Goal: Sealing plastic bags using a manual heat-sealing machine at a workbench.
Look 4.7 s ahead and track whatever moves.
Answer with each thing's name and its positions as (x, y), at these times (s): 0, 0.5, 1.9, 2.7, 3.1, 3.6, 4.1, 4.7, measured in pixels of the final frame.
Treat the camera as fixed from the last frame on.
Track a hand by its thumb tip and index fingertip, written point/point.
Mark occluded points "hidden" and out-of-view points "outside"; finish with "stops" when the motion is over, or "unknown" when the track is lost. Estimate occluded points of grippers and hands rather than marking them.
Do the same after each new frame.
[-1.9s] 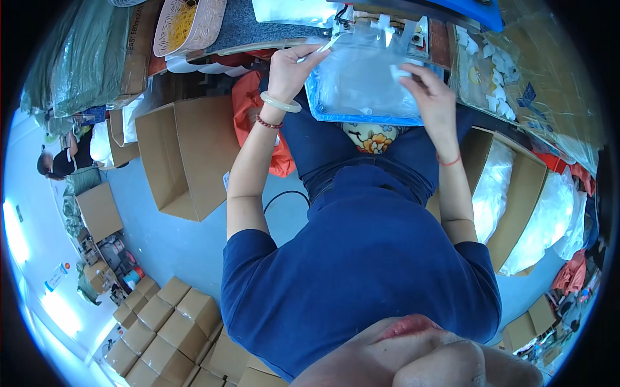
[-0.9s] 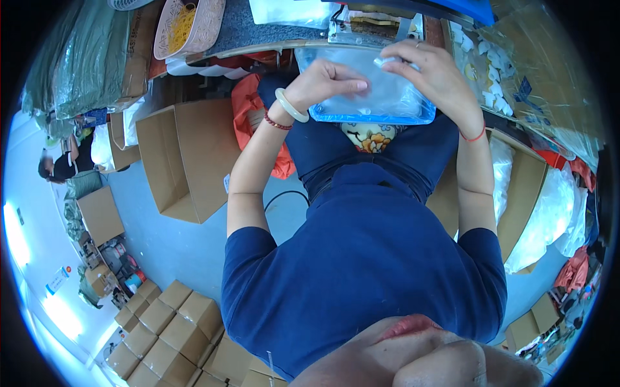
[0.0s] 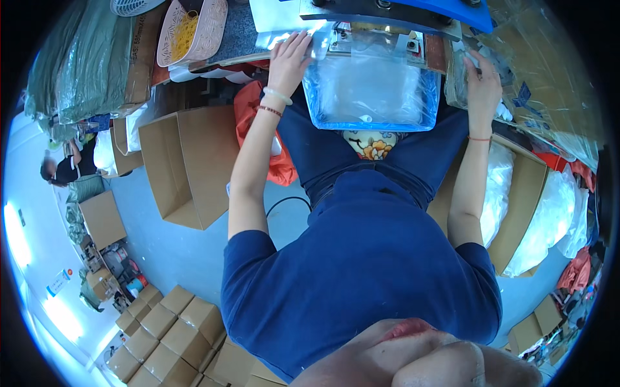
clear plastic pouch: (294, 39) (349, 56) (370, 76) (311, 98) (266, 76) hidden hidden hidden
small white plastic spout: (472, 60) (387, 54) (418, 90) hidden hidden hidden hidden hidden
left hand: (313, 53)/(311, 36) (337, 68)/(334, 62) (351, 73)/(353, 75) (298, 102)/(304, 102) (262, 79)/(263, 76) (276, 85)/(281, 76) outside outside
right hand: (466, 59)/(472, 51) (385, 71)/(387, 53) (424, 91)/(417, 88) (392, 84)/(391, 80) (388, 89)/(388, 83) (391, 98)/(392, 98) (383, 103)/(384, 103) (380, 106)/(380, 107)

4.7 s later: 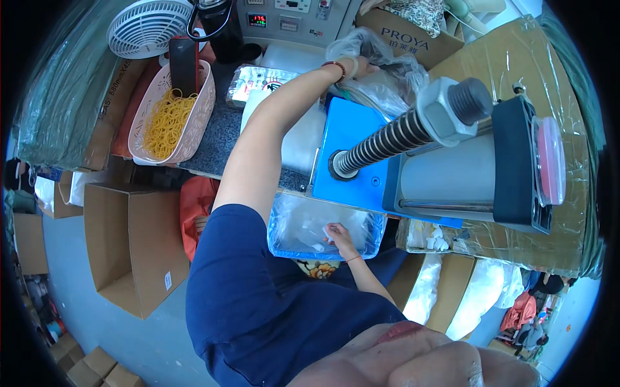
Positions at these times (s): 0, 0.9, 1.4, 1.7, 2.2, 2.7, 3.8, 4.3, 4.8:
clear plastic pouch: hidden (391, 61) (258, 171) (318, 212) hidden hidden hidden hidden hidden
clear plastic pouch: hidden hidden hidden hidden hidden (259, 171) (342, 235) (345, 213) (343, 206)
small white plastic spout: (328, 233) (327, 231) (335, 221) (353, 219) (341, 224) (357, 236) (369, 214) hidden hidden
left hand: (371, 78)/(368, 75) (386, 58)/(390, 51) (274, 199)/(277, 193) (314, 223)/(318, 216) (296, 163)/(290, 144) (276, 183)/(278, 177) (340, 231)/(343, 230) (341, 205)/(346, 203) (284, 136)/(276, 116)
right hand: (327, 227)/(326, 226) (326, 227)/(325, 226) (337, 215)/(335, 215) (356, 217)/(355, 213) (348, 226)/(343, 219) (360, 230)/(355, 226) (380, 221)/(381, 205) (412, 221)/(407, 207) (401, 226)/(399, 213)

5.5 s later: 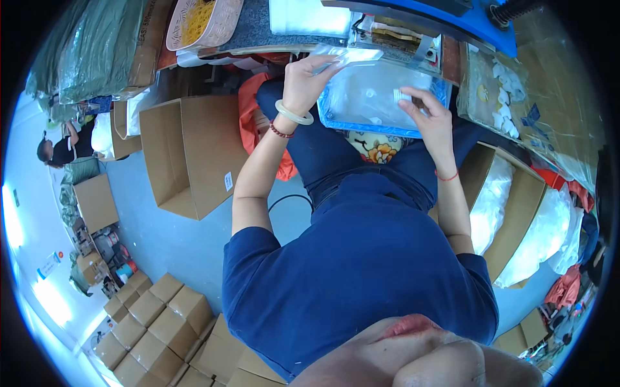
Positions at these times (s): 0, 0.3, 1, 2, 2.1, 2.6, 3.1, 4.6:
stack of clear plastic pouches: (309, 16) (309, 16) (309, 16) (312, 2) (313, 7) (272, 47) outside (302, 22)
clear plastic pouch: (346, 55) (365, 71) (401, 67) (391, 55) (391, 55) hidden hidden hidden
small white plastic spout: (401, 95) (399, 67) hidden hidden hidden hidden hidden hidden
left hand: (338, 66)/(335, 58) (365, 80)/(363, 74) (389, 54)/(398, 58) (303, 5)/outside (303, 8)/outside (261, 67)/(267, 52) (286, 13)/(270, 0) (325, 42)/(317, 21)
right hand: (402, 100)/(404, 86) (406, 77)/(409, 58) (441, 81)/(442, 72) (364, 109)/(362, 103) (354, 105)/(352, 98) (302, 32)/(294, 30) (304, 21)/(306, 13) (484, 80)/(490, 70)

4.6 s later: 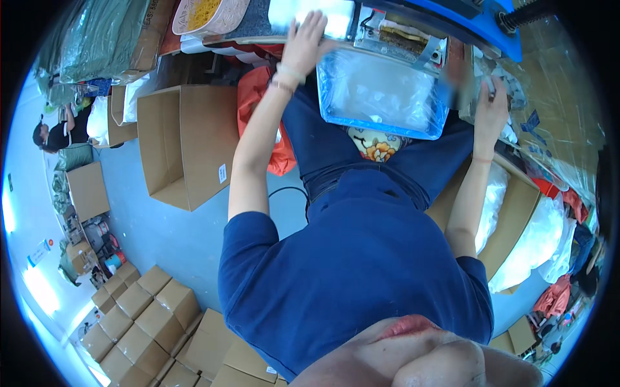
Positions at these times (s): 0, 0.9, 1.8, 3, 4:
clear plastic pouch: (318, 29) (378, 71) (368, 71) (385, 76) (396, 53)
small white plastic spout: (489, 87) (416, 72) (433, 96) (425, 69) hidden
left hand: (332, 37)/(326, 15) (377, 80)/(376, 73) (358, 59)/(366, 60) (381, 86)/(381, 80) (347, 37)/(341, 27)
right hand: (486, 85)/(493, 75) (418, 80)/(422, 62) (436, 101)/(437, 93) (427, 82)/(430, 68) (477, 76)/(476, 61)

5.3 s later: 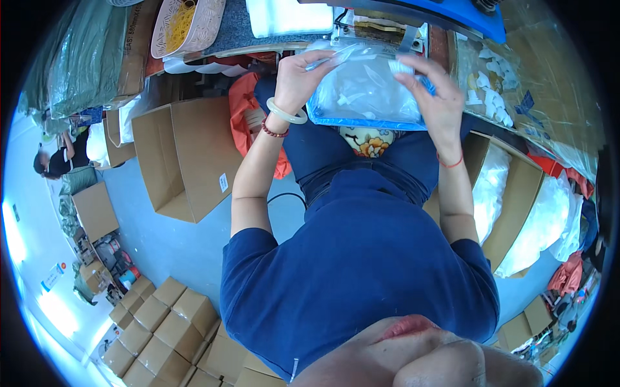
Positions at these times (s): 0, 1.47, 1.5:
clear plastic pouch: (347, 55) (384, 54) (384, 54)
clear plastic pouch: hidden (302, 37) (315, 37)
left hand: (335, 63)/(334, 55) (304, 51)/(303, 43) (308, 54)/(307, 45)
right hand: (401, 78)/(404, 61) (417, 80)/(418, 64) (405, 81)/(406, 65)

